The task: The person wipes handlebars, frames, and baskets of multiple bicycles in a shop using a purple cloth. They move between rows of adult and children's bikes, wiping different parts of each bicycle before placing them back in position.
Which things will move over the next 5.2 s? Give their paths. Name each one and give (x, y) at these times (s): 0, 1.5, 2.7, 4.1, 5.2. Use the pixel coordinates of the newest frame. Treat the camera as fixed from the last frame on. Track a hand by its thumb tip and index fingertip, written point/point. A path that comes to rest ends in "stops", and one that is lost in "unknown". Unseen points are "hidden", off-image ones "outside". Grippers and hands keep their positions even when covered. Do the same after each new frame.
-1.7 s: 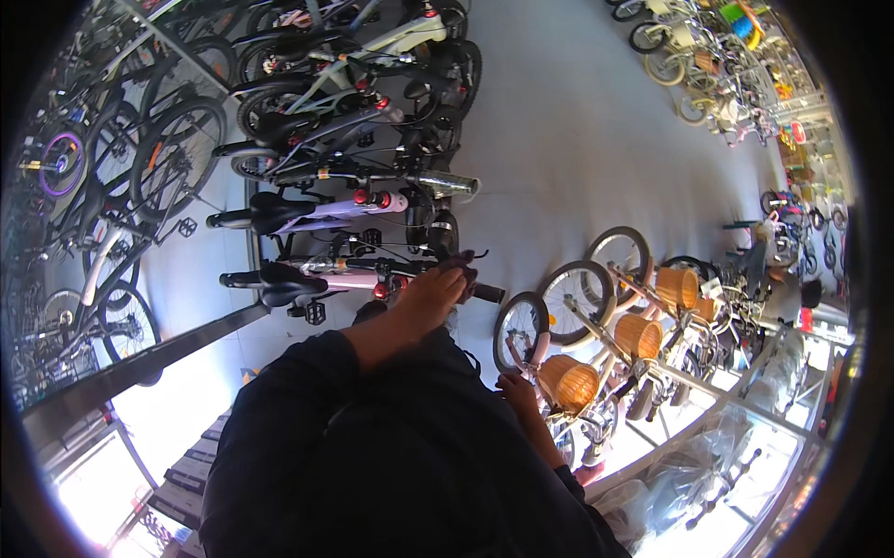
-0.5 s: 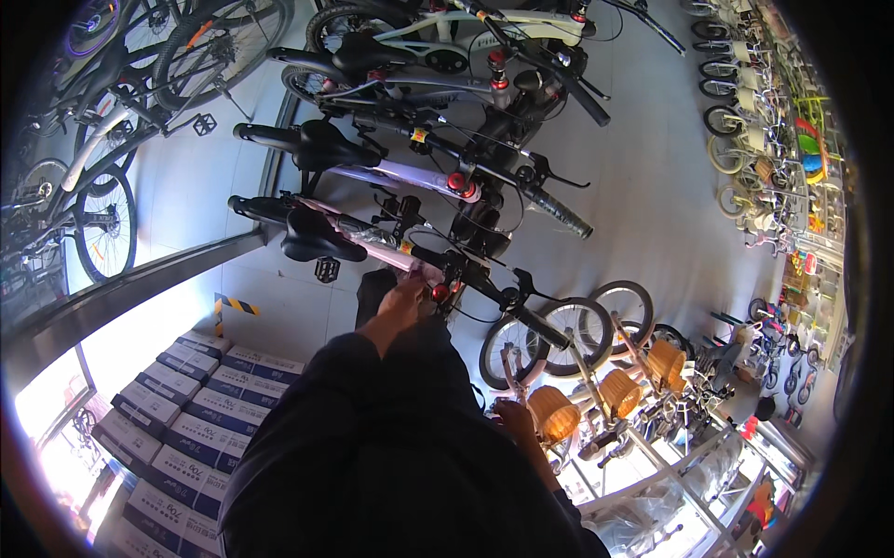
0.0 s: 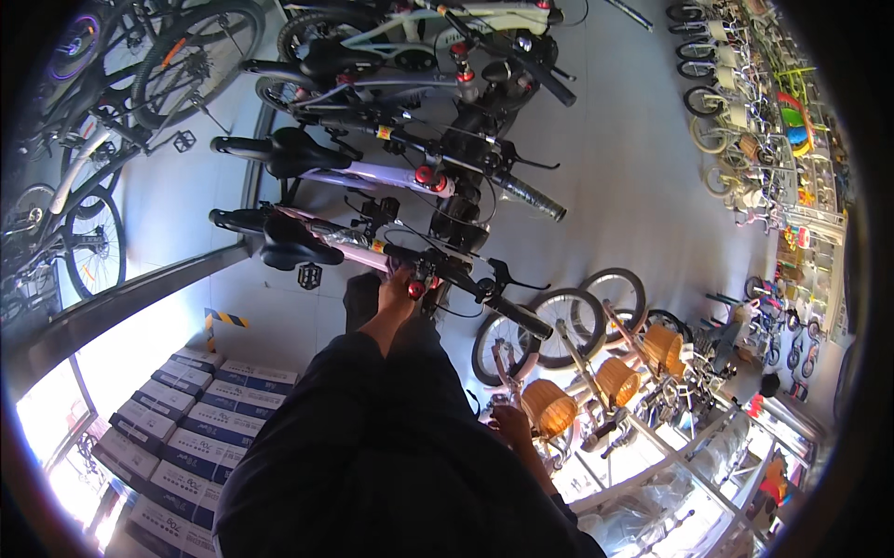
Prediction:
purple cloth: hidden (546, 395) (622, 427) (614, 377) (652, 377)
left hand: (414, 286)/(412, 276) (519, 321)/(540, 285) (457, 247)/(447, 239) (645, 186)/(643, 177) (698, 232)/(697, 233)
right hand: (494, 410)/(491, 411) (540, 404)/(543, 399) (622, 425)/(621, 426) (617, 379)/(610, 378) (656, 381)/(646, 382)

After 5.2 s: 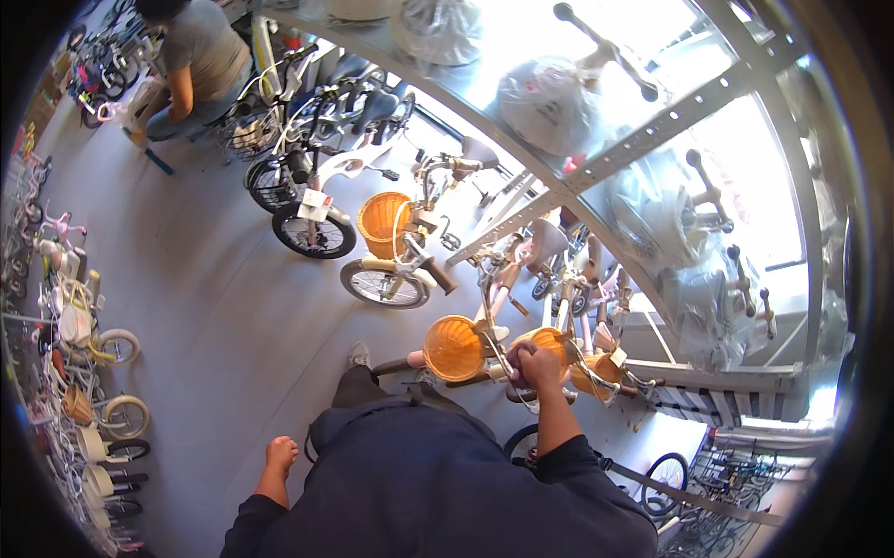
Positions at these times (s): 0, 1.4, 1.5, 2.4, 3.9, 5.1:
purple cloth: (520, 360) (517, 341) (527, 327) (500, 308) (495, 354) (405, 250)
left hand: (292, 443)/(295, 442) (429, 258)/(416, 240) (424, 257)/(413, 241) (415, 255)/(412, 239) (413, 256)/(412, 242) (287, 378)/(285, 378)
right hand: (519, 352)/(524, 353) (514, 341)/(524, 341) (527, 316)/(535, 322) (508, 313)/(500, 305) (505, 364)/(504, 359) (409, 267)/(409, 260)

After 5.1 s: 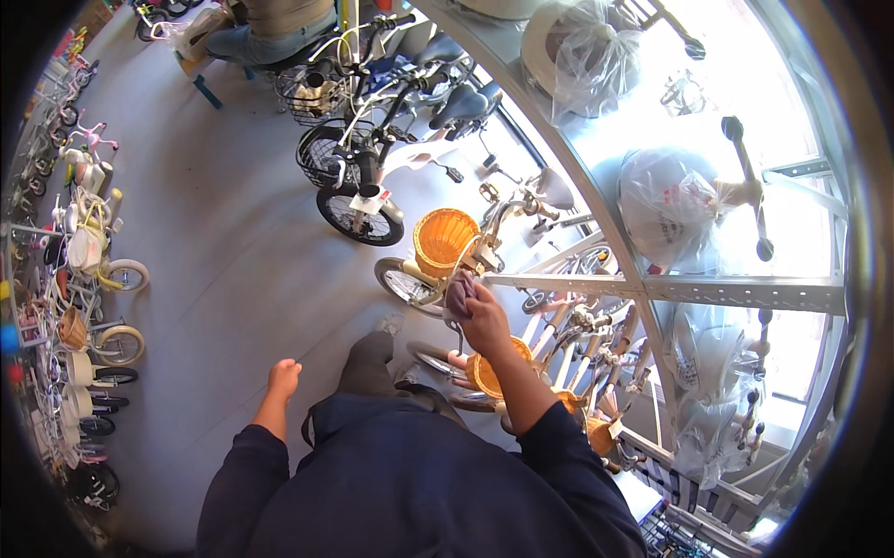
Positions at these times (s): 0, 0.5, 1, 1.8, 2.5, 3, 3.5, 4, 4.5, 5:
purple cloth: (460, 293) (426, 356) (367, 144) (408, 112) (391, 158) (381, 169) (394, 163) (397, 197) (353, 67) (379, 33)
left hand: (298, 369)/(295, 367) (430, 369)/(435, 351) (367, 167)/(363, 150) (394, 117)/(393, 114) (387, 159)/(381, 160) (369, 171)/(366, 164) (386, 164)/(392, 161) (345, 182)/(341, 143) (341, 85)/(329, 71) (325, 94)/(323, 74)
right hand: (459, 313)/(461, 305) (437, 358)/(424, 346) (443, 340)/(444, 333) (415, 361)/(415, 363) (422, 347)/(421, 348) (418, 335)/(417, 335) (433, 305)/(433, 303) (397, 202)/(397, 183) (355, 74)/(355, 63) (379, 47)/(375, 34)

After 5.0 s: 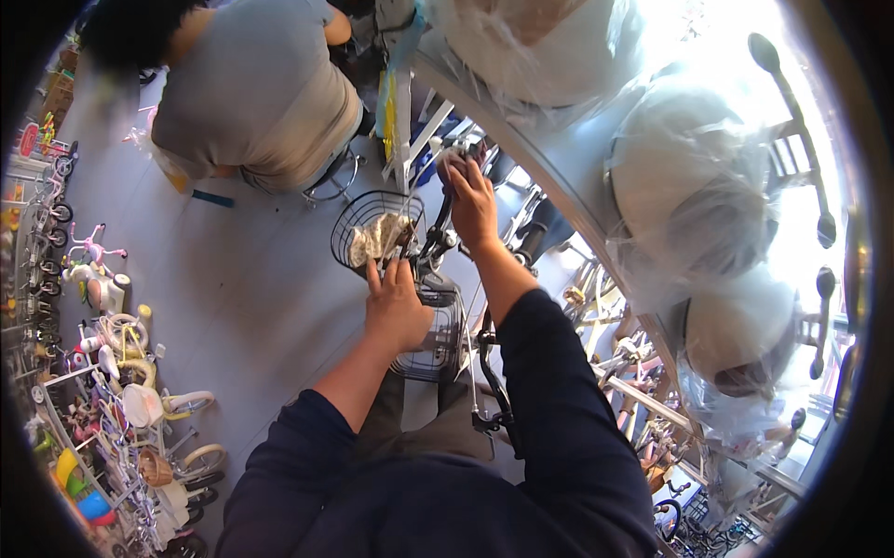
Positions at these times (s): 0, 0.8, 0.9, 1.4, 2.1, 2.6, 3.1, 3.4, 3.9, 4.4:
purple cloth: (454, 166) (599, 285) (644, 277) (546, 319) (545, 138) (554, 149) (493, 150) (545, 146) (644, 300) (705, 371)
left hand: (419, 306)/(400, 262) (404, 293)/(388, 250) (406, 288)/(389, 247) (550, 343)/(553, 301) (531, 158)/(535, 150) (537, 158)/(540, 158) (482, 168)/(474, 162) (542, 163)/(541, 150) (629, 322)/(627, 316) (590, 401)/(591, 375)
right hand: (459, 190)/(449, 169) (584, 286)/(604, 259) (635, 293)/(661, 276) (553, 354)/(565, 306) (524, 449)/(528, 432) (517, 448)/(521, 436) (521, 446)/(527, 433) (522, 448)/(527, 436) (521, 447)/(526, 435) (678, 378)/(698, 363)

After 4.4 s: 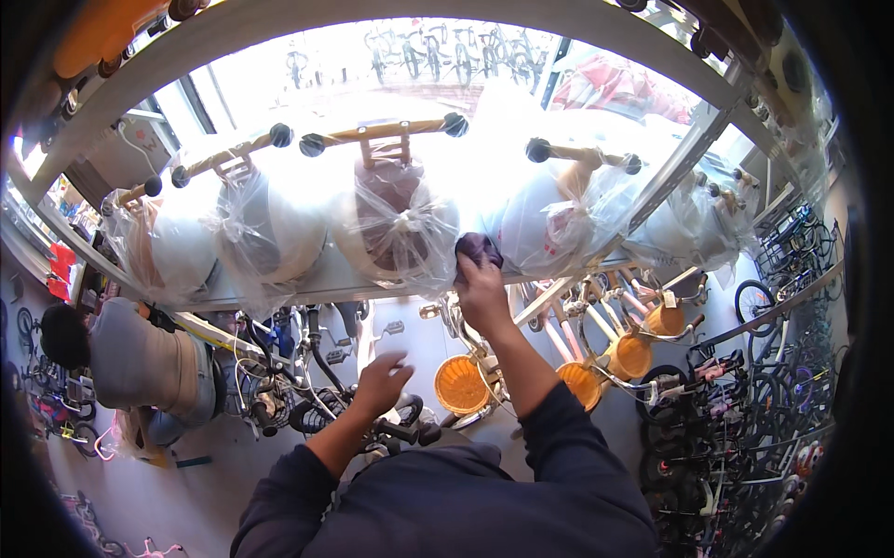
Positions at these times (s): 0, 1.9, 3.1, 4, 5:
purple cloth: (478, 251) (458, 186) (492, 394) (405, 432) outside
plastic-wrapped white ride-on toy with dark brown seat: (395, 218) (335, 326) (396, 209) (404, 232) (404, 232)
left hand: (411, 370)/(402, 354) (240, 365)/(228, 360) (399, 144)/(354, 127) (374, 547)/(367, 547) outside
right hand: (460, 284)/(462, 257) (431, 203)/(448, 186) (506, 390)/(494, 375) (418, 435)/(412, 430) outside

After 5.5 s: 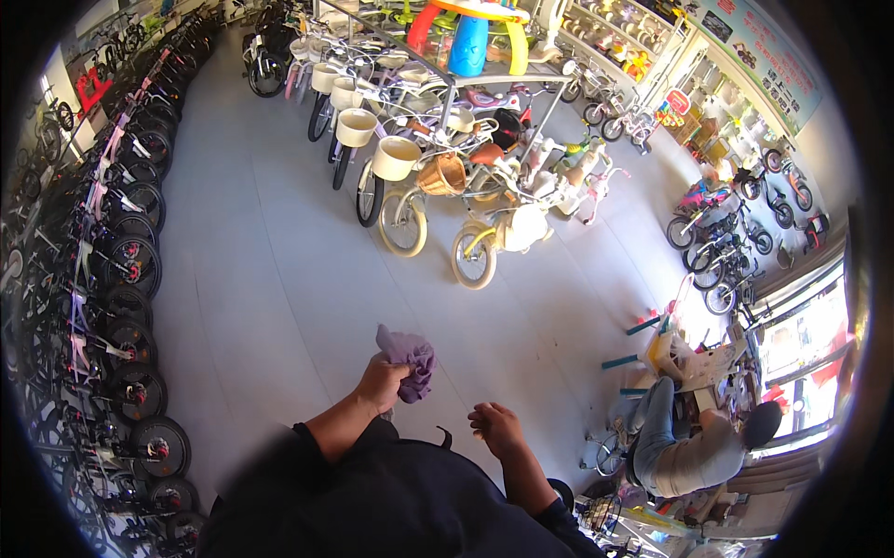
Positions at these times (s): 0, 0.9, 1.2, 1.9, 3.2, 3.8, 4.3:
purple cloth: (408, 359) (358, 192) (351, 145) (370, 124) (375, 107) (414, 143) (410, 83)
left hand: (417, 364)/(423, 348) (361, 191)/(365, 183) (357, 147)/(360, 139) (376, 114)/(374, 117) (380, 101)/(376, 104) (391, 143)/(391, 146) (417, 80)/(417, 85)
right hand: (484, 405)/(475, 408) (457, 237)/(452, 243) (451, 212)/(448, 218) (426, 195)/(420, 201) (362, 171)/(357, 181) (356, 180)/(351, 189) (369, 181)/(365, 186)

